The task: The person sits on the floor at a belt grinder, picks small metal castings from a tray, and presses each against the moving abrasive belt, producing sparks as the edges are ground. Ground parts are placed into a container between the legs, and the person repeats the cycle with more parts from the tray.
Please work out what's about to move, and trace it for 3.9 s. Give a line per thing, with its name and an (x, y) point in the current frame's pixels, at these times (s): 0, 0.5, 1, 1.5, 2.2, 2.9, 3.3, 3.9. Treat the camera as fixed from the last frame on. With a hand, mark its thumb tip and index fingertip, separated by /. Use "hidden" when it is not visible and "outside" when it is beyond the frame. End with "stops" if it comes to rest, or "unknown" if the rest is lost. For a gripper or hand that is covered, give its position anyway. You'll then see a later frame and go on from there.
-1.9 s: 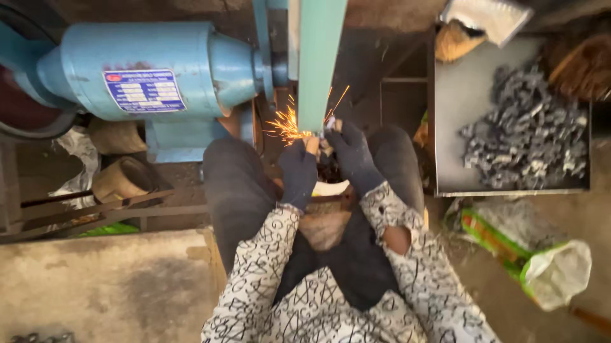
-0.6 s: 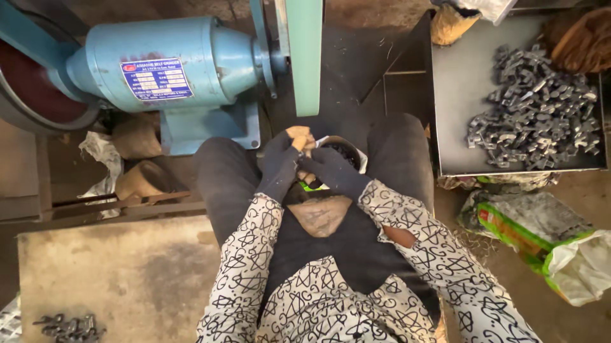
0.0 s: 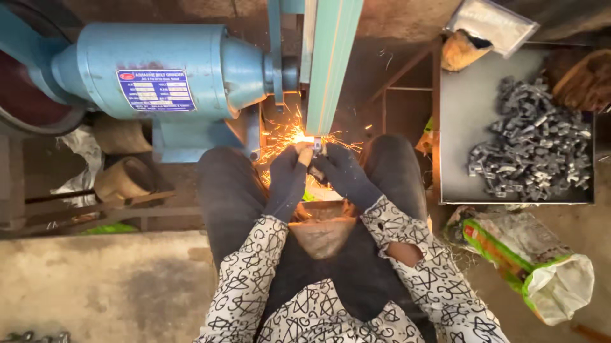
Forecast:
small metal casting: (317, 146) (319, 147) (325, 144) (318, 147) (329, 146) (325, 154) (324, 140) (332, 136)
left hand: (308, 150)/(314, 149) (310, 153)/(314, 146) (313, 154)/(311, 149) (312, 149)/(317, 143) (322, 148)/(323, 147) (315, 158)/(315, 148) (315, 144)/(318, 145) (321, 145)/(320, 148)
right hand: (315, 158)/(313, 165) (319, 159)/(316, 155) (327, 150)/(326, 149) (323, 154)/(316, 157) (338, 153)/(336, 149) (332, 165)/(331, 147) (328, 145)/(324, 145) (335, 140)/(328, 139)

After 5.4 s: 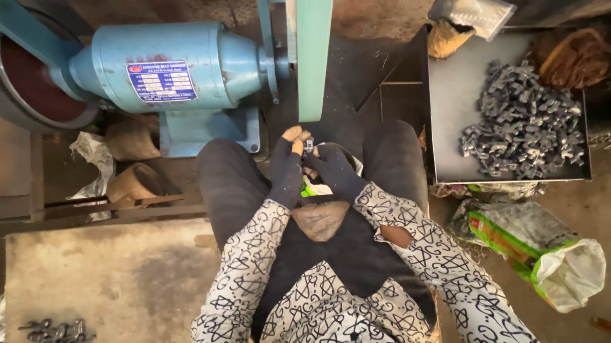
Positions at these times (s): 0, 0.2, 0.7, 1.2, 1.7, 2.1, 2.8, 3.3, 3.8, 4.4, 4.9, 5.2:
small metal casting: (308, 146) (314, 133) (315, 137) (323, 133) (315, 138) (317, 133) (322, 144) (320, 130) (326, 124) hidden hidden hidden
left hand: (300, 140)/(300, 129) (305, 138)/(309, 132) (307, 144)/(310, 139) (313, 142)/(315, 144) (313, 142)/(316, 136) (306, 134)/(311, 139) (312, 145)/(313, 138) (313, 135)/(315, 136) (315, 134)/(316, 134) (339, 181)/(332, 171) (337, 179)/(329, 171) (335, 147)/(337, 146)
right hand: (305, 159)/(306, 165) (312, 149)/(308, 151) (313, 148)/(315, 153) (324, 140)/(320, 139) (323, 149)/(320, 145) (323, 135)/(325, 137) (333, 150)/(334, 139) (327, 134)/(323, 133) (332, 128)/(327, 133) (490, 61)/(516, 48) (451, 94)/(461, 91) (409, 101)/(421, 97)

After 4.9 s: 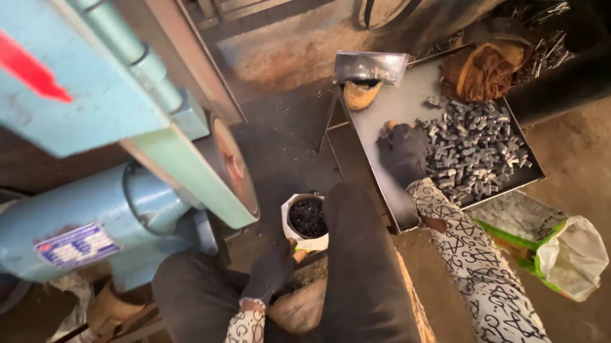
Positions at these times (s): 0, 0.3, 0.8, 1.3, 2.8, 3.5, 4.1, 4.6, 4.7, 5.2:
small metal casting: hidden hidden (263, 238) (265, 220) (262, 214) (274, 227) (265, 215) (275, 209) (282, 215) hidden
left hand: (302, 253)/(293, 243) (285, 228)/(289, 221) (253, 230)/(264, 223) (254, 228)/(258, 223) (253, 221)/(261, 218) (267, 230)/(270, 223) (259, 224)/(260, 221) (268, 220)/(273, 220) (283, 231)/(281, 230) (300, 240)/(301, 234)
right hand: (382, 137)/(390, 131) (339, 166)/(349, 158) (260, 255)/(264, 260) (262, 232)/(271, 233) (269, 216)/(276, 217) (285, 233)/(277, 218) (269, 215)/(272, 215) (276, 213)/(273, 215) (309, 222)/(310, 206) (360, 163)/(354, 152)

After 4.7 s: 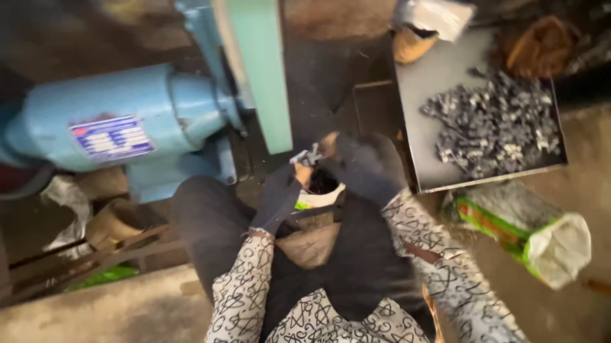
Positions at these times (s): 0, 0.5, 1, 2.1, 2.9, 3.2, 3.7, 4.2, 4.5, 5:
small metal casting: hidden hidden (290, 176) (295, 154) (291, 163) (290, 154) (302, 158) (295, 159) (294, 153) (300, 145)
left hand: (307, 171)/(303, 171) (323, 183)/(322, 178) (279, 168)/(283, 159) (287, 166)/(286, 161) (284, 163)/(290, 156) (280, 157)/(286, 156) (293, 160)/(297, 156) (287, 167)/(284, 156) (288, 161)/(291, 160) (288, 160)/(287, 155)
right hand: (336, 165)/(339, 150) (398, 116)/(394, 104) (292, 186)/(291, 193) (299, 164)/(296, 164) (296, 173)/(290, 174) (297, 156)/(296, 155) (313, 162)/(311, 152) (300, 164)/(296, 170) (299, 156)/(299, 159) (303, 149)/(299, 148)

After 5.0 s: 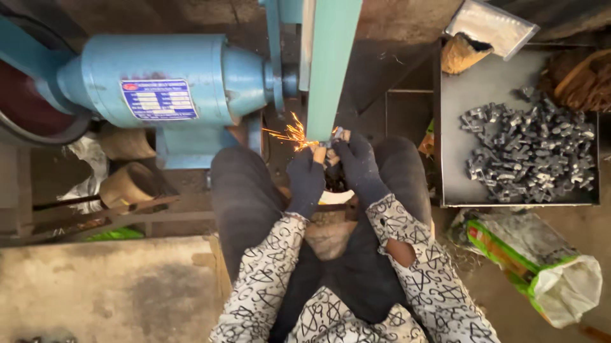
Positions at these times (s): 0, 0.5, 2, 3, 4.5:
left hand: (317, 152)/(316, 147) (346, 197)/(338, 192) (308, 151)/(312, 149) (320, 156)/(320, 145) (313, 154)/(311, 145)
right hand: (335, 143)/(330, 141) (464, 128)/(464, 121) (315, 159)/(317, 166) (330, 158)/(329, 149) (330, 151)/(326, 154)

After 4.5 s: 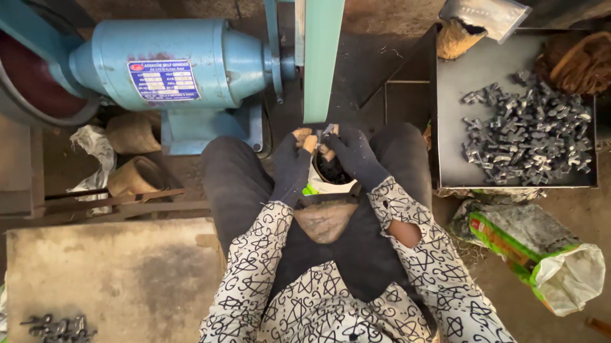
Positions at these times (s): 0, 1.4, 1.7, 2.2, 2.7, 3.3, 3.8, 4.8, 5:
small metal casting: hidden hidden (308, 156) (318, 135) (320, 135) (325, 131) (321, 136) (328, 143) (326, 130)
left hand: (312, 140)/(311, 132) (329, 146)/(332, 142) (302, 139)/(314, 137) (308, 138)/(312, 136) (312, 141)/(316, 136) (317, 140)/(317, 135) (312, 136)/(317, 133) (315, 143)/(315, 134) (314, 138)/(315, 133)
right hand: (329, 136)/(325, 140) (382, 120)/(379, 117) (315, 163)/(317, 169) (314, 142)/(317, 150) (320, 149)/(318, 143) (329, 143)/(328, 141) (325, 139)/(319, 145) (330, 149)/(327, 146) (329, 133)/(327, 135)

